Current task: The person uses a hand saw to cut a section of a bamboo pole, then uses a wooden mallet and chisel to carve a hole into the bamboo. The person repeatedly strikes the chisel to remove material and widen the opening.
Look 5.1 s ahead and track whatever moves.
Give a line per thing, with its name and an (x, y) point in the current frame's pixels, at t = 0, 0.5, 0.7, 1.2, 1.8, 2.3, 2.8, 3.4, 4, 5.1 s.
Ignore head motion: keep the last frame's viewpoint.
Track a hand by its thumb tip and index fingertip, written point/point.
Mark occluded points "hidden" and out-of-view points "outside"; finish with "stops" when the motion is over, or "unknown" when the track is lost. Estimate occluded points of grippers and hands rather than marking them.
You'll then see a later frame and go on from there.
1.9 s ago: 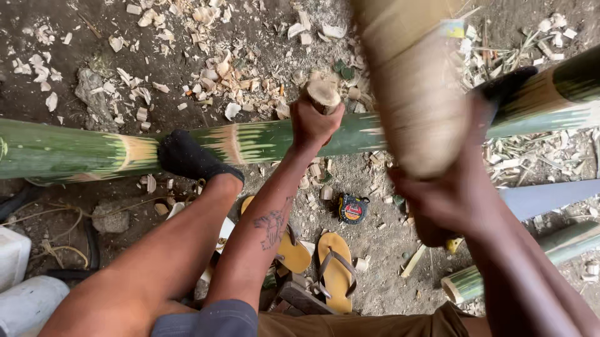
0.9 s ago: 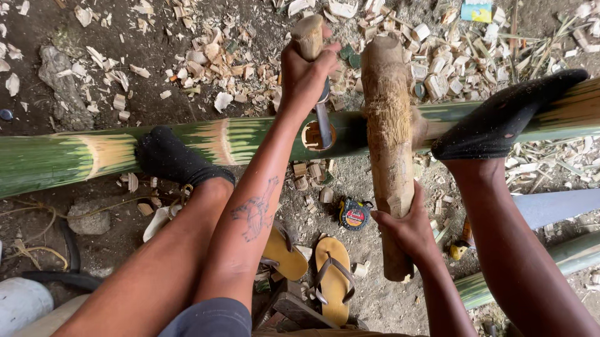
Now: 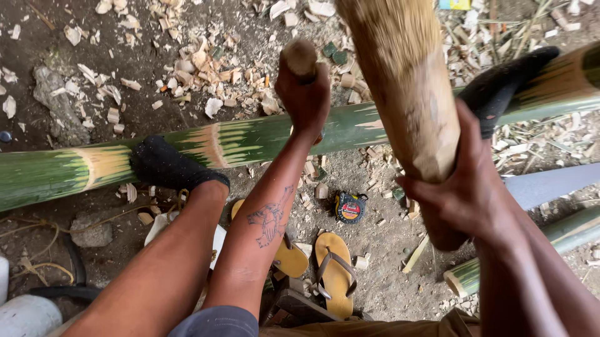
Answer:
wooden log mallet: (411, 94) (518, 54) (314, 76) (306, 71) (388, 138) (350, 81) (358, 75) (399, 80) (394, 135) (429, 97)
wooden-handled chisel: (302, 67) (301, 85) (301, 84) (299, 81) (296, 77) (312, 91) (320, 97) (322, 106) (307, 93) (342, 101)
left hand: (318, 64)/(305, 46) (319, 81)/(309, 69) (328, 81)/(312, 69) (312, 78)/(306, 73) (317, 72)/(315, 72) (330, 86)/(330, 81) (338, 102)/(342, 83) (341, 107)/(339, 97) (329, 100)/(326, 89) (352, 119)/(352, 107)
right hand: (400, 181)/(445, 100) (428, 172)/(483, 28) (416, 184)/(412, 102) (394, 179)/(398, 93) (392, 216)/(429, 161) (410, 202)/(439, 107) (407, 197)/(442, 98) (419, 214)/(454, 115) (388, 212)/(430, 162) (423, 209)/(492, 122)

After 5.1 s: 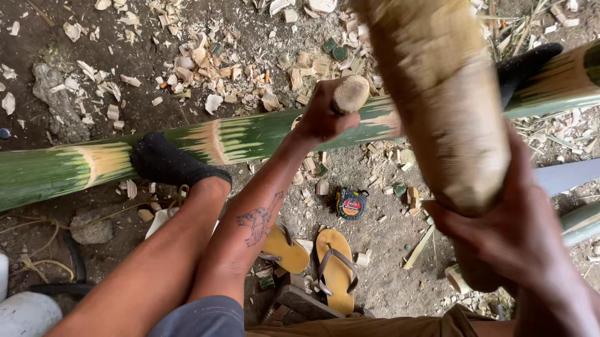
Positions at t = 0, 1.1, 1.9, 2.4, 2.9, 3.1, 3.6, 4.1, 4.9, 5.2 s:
wooden log mallet: (436, 94) (393, 109) (371, 118) (348, 79) (305, 81) (268, 93) (270, 97) (388, 91) (258, 107) (275, 90)
wooden-handled chisel: (345, 99) (344, 117) (269, 90) (261, 97) (262, 108) (263, 108) (263, 110) (264, 111) (253, 126) (268, 125)
left hand: (355, 117)/(355, 105) (347, 123)/(347, 124) (287, 78)/(284, 73) (280, 85)/(278, 93) (284, 104)/(273, 96) (299, 101)/(279, 99) (310, 107)/(299, 99) (274, 92)/(267, 93) (279, 110)/(262, 100) (304, 111)/(285, 102)
right hand: (429, 207)/(500, 119) (402, 213)/(442, 141) (380, 211)/(415, 151) (381, 194)/(421, 96) (385, 186)/(396, 81) (376, 180)/(367, 93) (355, 188)/(336, 94) (414, 215)/(458, 106) (371, 188)/(358, 105) (379, 199)/(375, 97)

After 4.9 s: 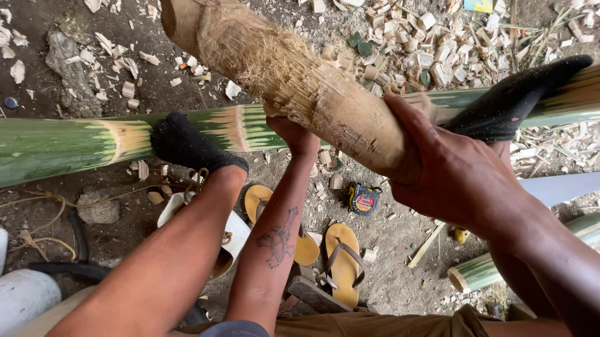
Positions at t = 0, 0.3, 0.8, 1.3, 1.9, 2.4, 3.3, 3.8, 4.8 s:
wooden log mallet: (295, 89) (317, 73) (326, 90) (403, 114) (434, 75) (361, 77) (407, 99) (428, 78) (388, 74)
wooden-handled chisel: (277, 111) (293, 111) (302, 90) (314, 63) (334, 83) (329, 84) (321, 86) (335, 88) (340, 117)
left hand: (306, 96)/(288, 85) (330, 99)/(312, 89) (350, 104)/(334, 90) (337, 56)/(331, 52) (356, 88)/(352, 88) (362, 115)/(352, 90) (345, 84)/(343, 82) (360, 85)/(354, 93) (365, 114)/(362, 108)
right hand: (404, 182)/(400, 96) (414, 192)/(422, 88) (405, 189)/(417, 91) (407, 200)/(446, 146) (421, 179)/(474, 108) (417, 199)/(441, 122) (413, 207)/(460, 146) (426, 183)/(459, 122) (428, 195)/(461, 114)

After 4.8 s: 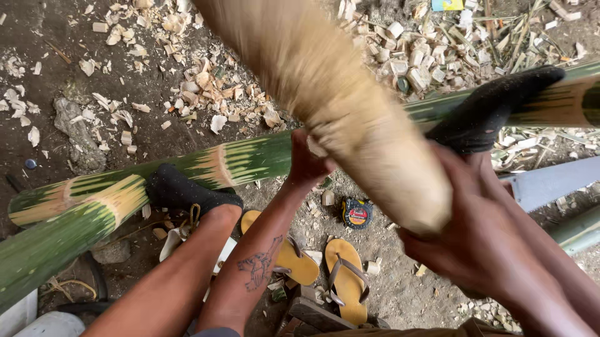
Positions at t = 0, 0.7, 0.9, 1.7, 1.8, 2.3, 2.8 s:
wooden log mallet: (342, 112) (350, 143) (377, 137) (403, 107) (395, 107) (334, 126) (352, 136)
wooden-handled chisel: (316, 146) (295, 142) (281, 128) (291, 138) (291, 139) (300, 159) (272, 144)
left hand: (341, 140)/(338, 134) (314, 132)/(307, 125) (304, 124)/(305, 128) (311, 143)/(311, 141) (312, 146)/(312, 143) (323, 157)/(320, 144) (286, 140)/(287, 142)
right hand: (396, 234)/(424, 145) (398, 261)/(423, 185) (394, 247)/(433, 175) (407, 220)/(456, 129) (403, 222)/(451, 126) (385, 255)/(420, 146) (394, 268)/(426, 183)

